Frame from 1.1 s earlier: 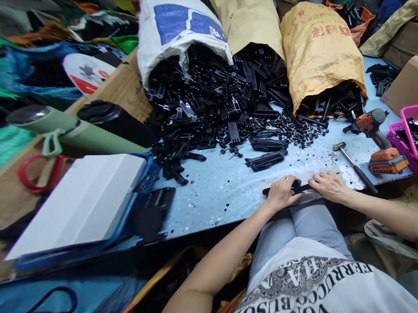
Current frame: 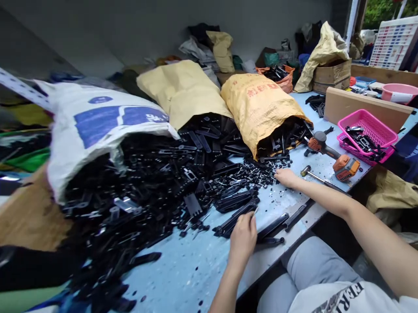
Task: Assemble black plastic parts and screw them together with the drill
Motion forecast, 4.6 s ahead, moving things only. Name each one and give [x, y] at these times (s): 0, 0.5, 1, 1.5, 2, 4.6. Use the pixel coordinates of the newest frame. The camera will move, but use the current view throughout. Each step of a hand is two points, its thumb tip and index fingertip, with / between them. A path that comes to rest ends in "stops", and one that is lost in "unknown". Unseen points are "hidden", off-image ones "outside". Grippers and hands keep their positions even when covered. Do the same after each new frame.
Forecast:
black plastic folding stand: [272, 228] [271, 229] [270, 232] [272, 228] [274, 227] [283, 215]
left hand: [254, 216]/[255, 213] [253, 236]/[255, 238] [256, 236]/[258, 238] [260, 239]/[261, 230] [258, 236]/[257, 227] unknown
right hand: [279, 176]/[277, 178] [290, 206]/[288, 204] [289, 212]/[290, 214] [290, 213]/[287, 212] [297, 224]/[286, 208] [278, 228]/[272, 216]

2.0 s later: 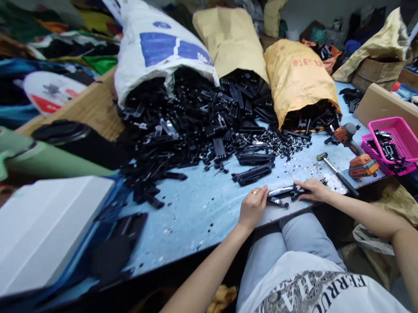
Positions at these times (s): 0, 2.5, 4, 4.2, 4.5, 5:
black plastic folding stand: [282, 191] [293, 186] [277, 200] [278, 200] [280, 206] [284, 228]
right hand: [300, 198]/[294, 182] [285, 194]/[282, 182] [286, 199]/[295, 191] [280, 207]/[283, 190] [297, 209]/[305, 197] [264, 207]/[256, 202]

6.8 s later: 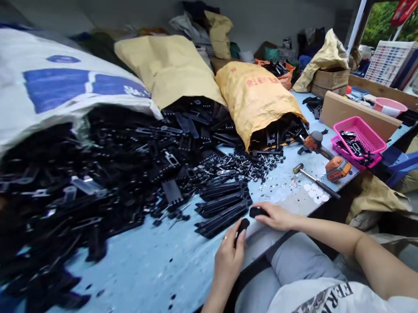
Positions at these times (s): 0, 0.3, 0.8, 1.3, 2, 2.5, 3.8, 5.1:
black plastic folding stand: [259, 212] [261, 215] [263, 218] [245, 222] [258, 226] [255, 236] [255, 229] [258, 227]
long black plastic arm: hidden hidden hidden hidden [262, 160] [284, 226] [292, 215] [283, 218]
left hand: [243, 233]/[243, 220] [253, 228]/[254, 215] [254, 229]/[256, 215] [242, 234]/[238, 222] [254, 237]/[257, 223] [280, 234]/[270, 219] [234, 215]/[240, 210] [243, 243]/[244, 231]
right hand: [255, 220]/[252, 212] [257, 225]/[251, 211] [262, 228]/[252, 215] [248, 226]/[240, 217] [270, 168]/[270, 161] [286, 229]/[289, 221] [281, 182]/[279, 181] [285, 224]/[275, 214]

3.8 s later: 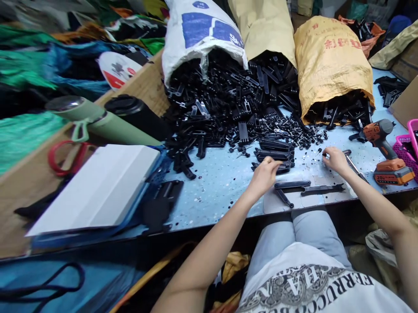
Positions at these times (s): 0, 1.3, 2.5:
black plastic folding stand: [292, 184] [293, 184] [277, 192]
long black plastic arm: [323, 190] [314, 187] hidden
left hand: [280, 165]/[284, 163] [280, 189]/[282, 181] [281, 198]/[280, 185]
right hand: [324, 156]/[322, 154] [315, 193]/[309, 181] [283, 140]/[282, 137]

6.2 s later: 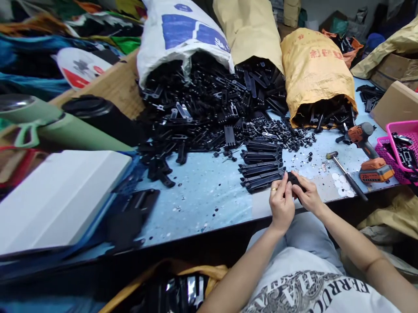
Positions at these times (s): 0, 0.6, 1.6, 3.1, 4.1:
black plastic folding stand: [293, 181] [287, 198] [273, 199] [279, 198] [283, 197]
left hand: [287, 186]/[287, 173] [283, 203]/[294, 191] [288, 199]/[290, 192] [240, 163]/[241, 160] [264, 203]/[270, 194]
right hand: [293, 187]/[290, 171] [306, 139]/[305, 135] [305, 205]/[309, 196] [301, 156]/[300, 153] [302, 190]/[301, 191]

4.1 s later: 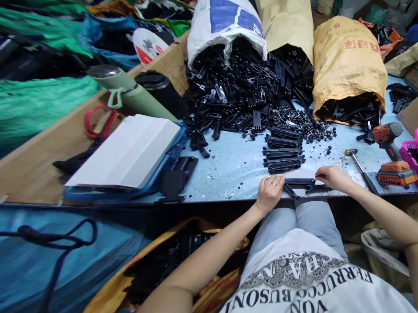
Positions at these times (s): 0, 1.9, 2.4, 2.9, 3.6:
black plastic folding stand: [299, 182] [283, 176] stops
orange cordless drill: [393, 152] [389, 150] [385, 146] [390, 142] [389, 143]
left hand: [281, 184]/[287, 177] [299, 142]/[289, 133] [298, 138]/[289, 129] [298, 137]/[288, 127] [303, 139]/[293, 131]
right hand: [317, 178]/[316, 180] [378, 144]/[385, 145] [372, 136]/[377, 140] [379, 131]/[378, 133] [374, 140]/[384, 143]

